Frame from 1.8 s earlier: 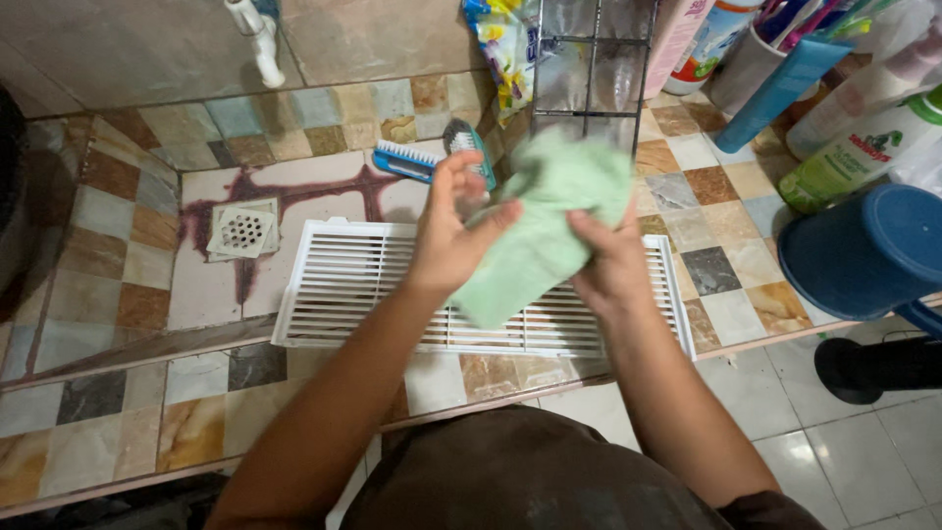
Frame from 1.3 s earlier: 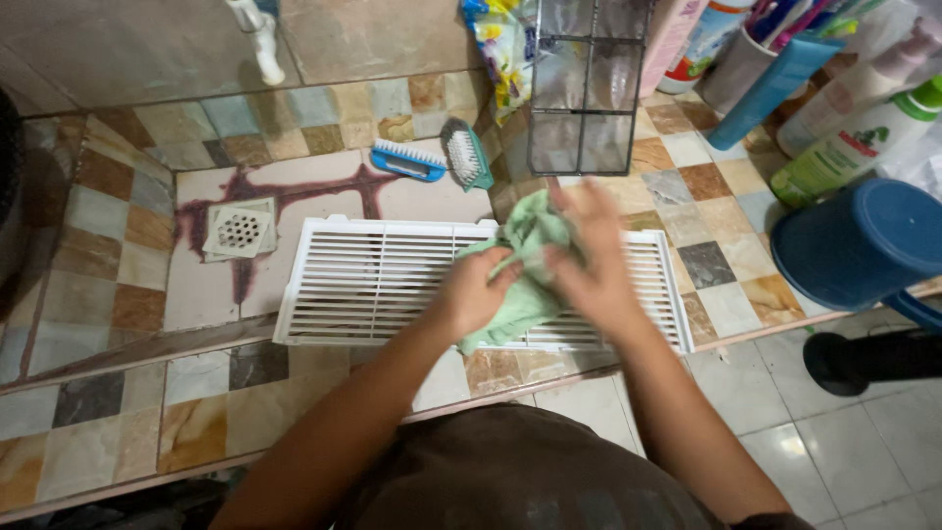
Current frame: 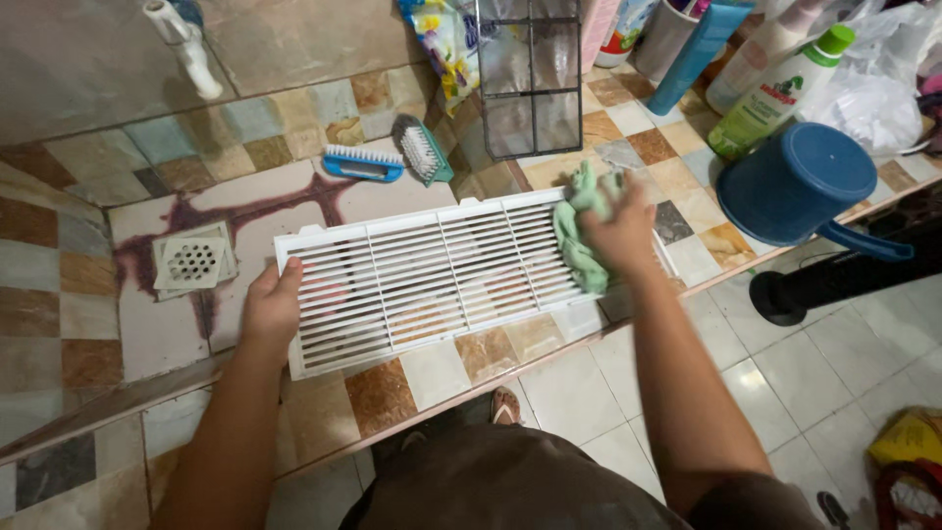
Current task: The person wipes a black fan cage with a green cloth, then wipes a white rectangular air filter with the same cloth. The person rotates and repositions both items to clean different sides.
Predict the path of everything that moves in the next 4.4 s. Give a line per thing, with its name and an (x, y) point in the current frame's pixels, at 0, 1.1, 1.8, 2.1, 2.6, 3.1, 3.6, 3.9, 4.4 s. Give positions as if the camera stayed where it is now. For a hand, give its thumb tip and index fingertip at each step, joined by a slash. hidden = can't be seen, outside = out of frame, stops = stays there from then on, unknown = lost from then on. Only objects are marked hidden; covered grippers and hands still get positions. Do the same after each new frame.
light green cloth: (583, 225) (443, 264) (485, 212) (328, 284) (530, 179) (506, 203) (483, 275) (598, 241) (373, 327)
white slatted air filter grille: (464, 274) (461, 265) (456, 261) (464, 261) (449, 259) (467, 266) stops
left hand: (292, 262)/(313, 262) (284, 266)/(297, 269) (264, 264)/(291, 268) (255, 265)/(276, 265) (270, 271)/(284, 267) (281, 269)/(296, 267) stops
right hand: (589, 209)/(602, 177) (433, 302)/(437, 253) (475, 220)/(493, 195) (308, 337)/(295, 298) (523, 175)/(527, 171) (510, 231)/(512, 196) (510, 301)/(501, 270) (608, 244)/(608, 227) (403, 351)/(389, 325)

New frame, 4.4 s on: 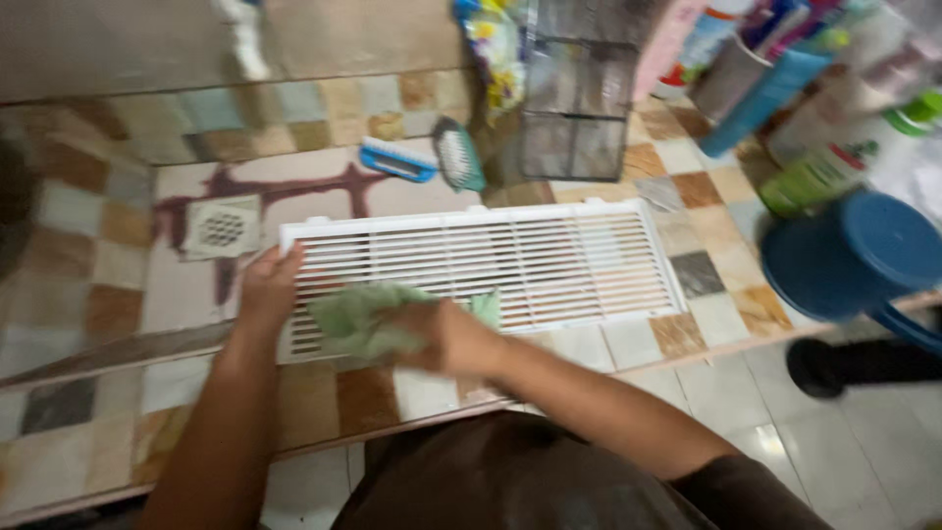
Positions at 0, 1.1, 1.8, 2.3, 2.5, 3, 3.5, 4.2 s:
light green cloth: (371, 318) (549, 282) (701, 209) (565, 237) (411, 248) (594, 224) (470, 253) (607, 230)
white slatted air filter grille: (480, 277) (467, 255) (484, 260) (504, 284) (510, 286) (510, 281) (500, 281) (453, 287)
left hand: (300, 247)/(312, 245) (272, 231)/(278, 220) (307, 278)/(318, 276) (330, 240)/(341, 236) (348, 257)/(341, 233) (351, 253)/(341, 223) (332, 257)/(318, 223) (277, 264)/(255, 228)
right hand: (396, 348)/(388, 319) (562, 256)/(553, 258) (775, 179)/(746, 156) (522, 252)/(540, 218) (401, 308)/(398, 254) (563, 235)/(570, 213) (452, 225)/(456, 202) (565, 208)/(560, 193)

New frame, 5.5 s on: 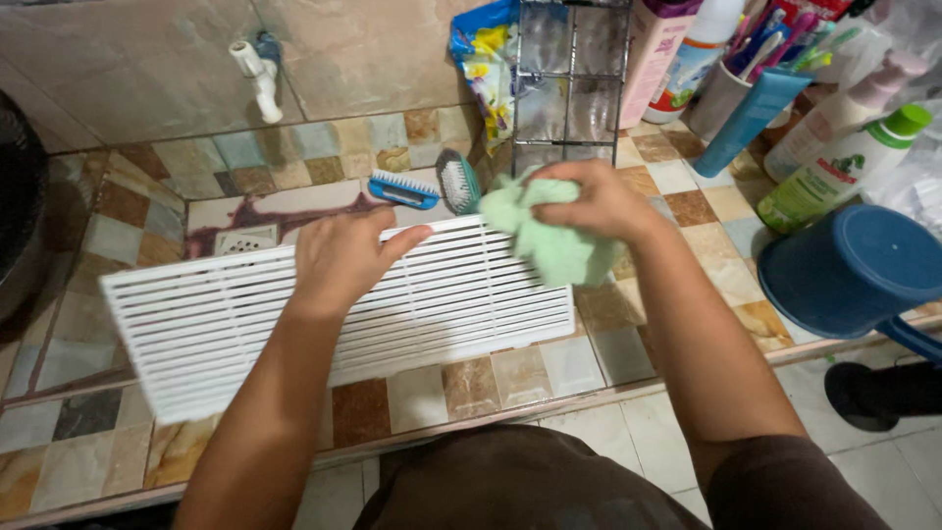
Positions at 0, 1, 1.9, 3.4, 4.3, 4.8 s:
light green cloth: (549, 230) (543, 247) (480, 227) (551, 214) (517, 178) (506, 176)
white slatted air filter grille: (346, 309) (335, 278) (350, 299) (363, 234) (405, 249) (405, 245)
left hand: (426, 235)/(391, 236) (398, 193)/(359, 198) (427, 205)/(391, 218) (345, 136)/(340, 166) (388, 162)/(369, 176) (375, 158)/(355, 177)
right hand: (548, 216)/(539, 189) (548, 208)/(538, 202) (479, 249)/(463, 208) (615, 184)/(570, 161) (547, 146)/(527, 152) (525, 146)/(509, 147)

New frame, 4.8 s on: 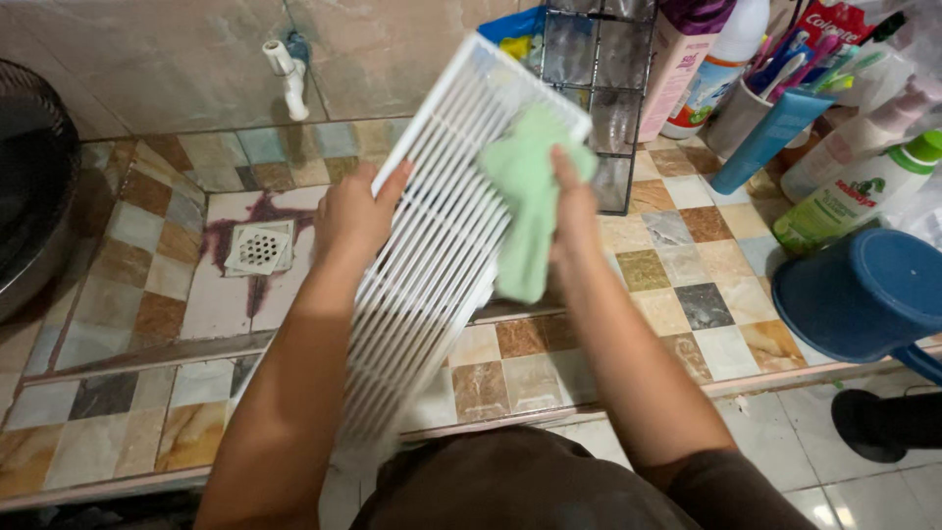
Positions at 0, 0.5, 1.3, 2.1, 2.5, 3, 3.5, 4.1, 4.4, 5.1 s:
light green cloth: (530, 188) (460, 300) (593, 282) (601, 220) (414, 259) (578, 263) (416, 273) (627, 278) (411, 325) (445, 268)
white slatted air filter grille: (427, 250) (424, 192) (424, 190) (478, 253) (521, 292) (513, 279) (519, 292) (511, 295) (505, 299) (509, 285)
left hand: (404, 164)/(382, 182) (368, 130)/(365, 155) (376, 184)/(410, 174) (297, 274)/(332, 256) (342, 301)/(357, 285) (352, 305)/(366, 280) (353, 302)/(360, 273) (363, 320)/(368, 275) (358, 325)/(369, 271) (366, 332)/(368, 271)
right hand: (551, 160)/(533, 161) (469, 264)/(468, 261) (586, 249)/(585, 242) (587, 195)/(609, 185) (384, 321)/(364, 267) (541, 259)/(560, 230) (418, 280)/(411, 262) (611, 267)/(629, 249) (448, 324)/(440, 314) (459, 289)/(448, 266)

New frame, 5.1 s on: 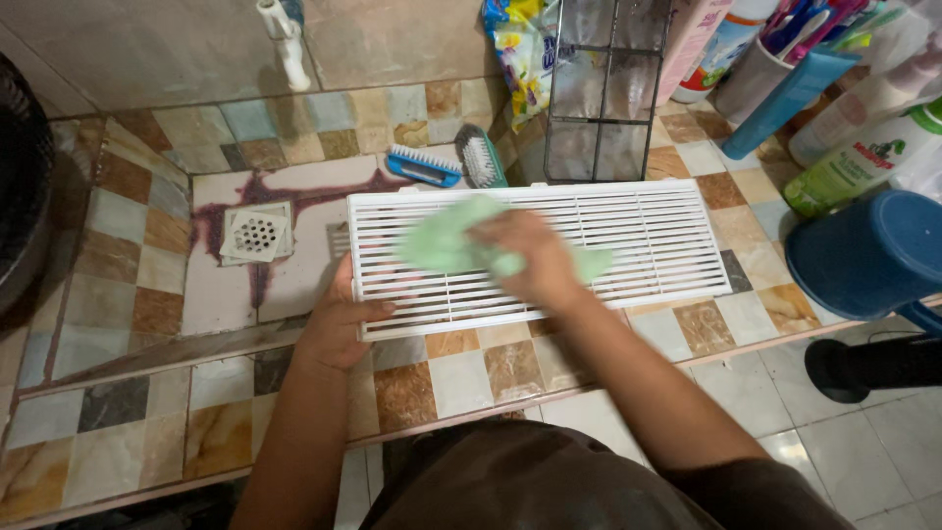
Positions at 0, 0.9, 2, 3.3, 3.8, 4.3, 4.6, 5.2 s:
light green cloth: (471, 240) (499, 247) (437, 258) (573, 229) (611, 237) (632, 251) (625, 246) (678, 249)
white slatted air filter grille: (537, 255) (540, 271) (533, 241) (540, 262) (540, 275) (511, 295) (534, 290) (517, 297)
left hand: (392, 312)/(385, 248) (394, 261)/(396, 228) (363, 240)/(390, 219) (351, 235)/(390, 229) (337, 232)/(378, 233) (366, 244)/(368, 235) (451, 231)/(431, 214) (501, 231)/(487, 242)
right hand: (486, 262)/(475, 238) (491, 245)/(485, 236) (418, 263)/(411, 239) (538, 212)/(541, 193) (575, 228)/(572, 201) (605, 227)/(607, 205) (595, 237)/(593, 217) (623, 220)/(626, 209)

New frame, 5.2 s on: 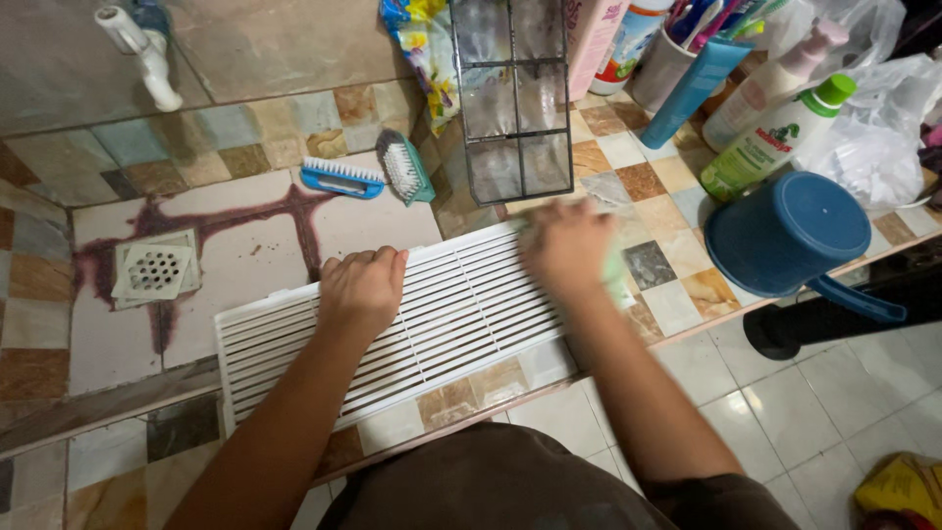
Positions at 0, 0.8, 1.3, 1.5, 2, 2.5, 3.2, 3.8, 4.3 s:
light green cloth: (586, 258) (557, 247) (517, 256) (582, 246) (610, 247) (597, 252) (496, 292) (442, 295) (377, 331)
white slatted air filter grille: (427, 324) (417, 329) (419, 328) (420, 331) (426, 329) (430, 326) (449, 306) (420, 314) (420, 313)
left hand: (402, 257)/(391, 268) (397, 258)/(386, 272) (394, 258)/(385, 272) (397, 260)/(388, 274) (401, 255)/(391, 271) (403, 251)/(394, 264) (403, 234)/(400, 247) (296, 265)/(291, 287) (287, 268)/(287, 286)
right hand: (530, 233)/(533, 220) (516, 243)/(515, 237) (486, 256)/(482, 252) (535, 242)/(537, 234) (557, 229)/(567, 224) (536, 235)/(539, 228) (426, 293)/(430, 283) (378, 308)/(381, 292) (303, 358)/(296, 347)

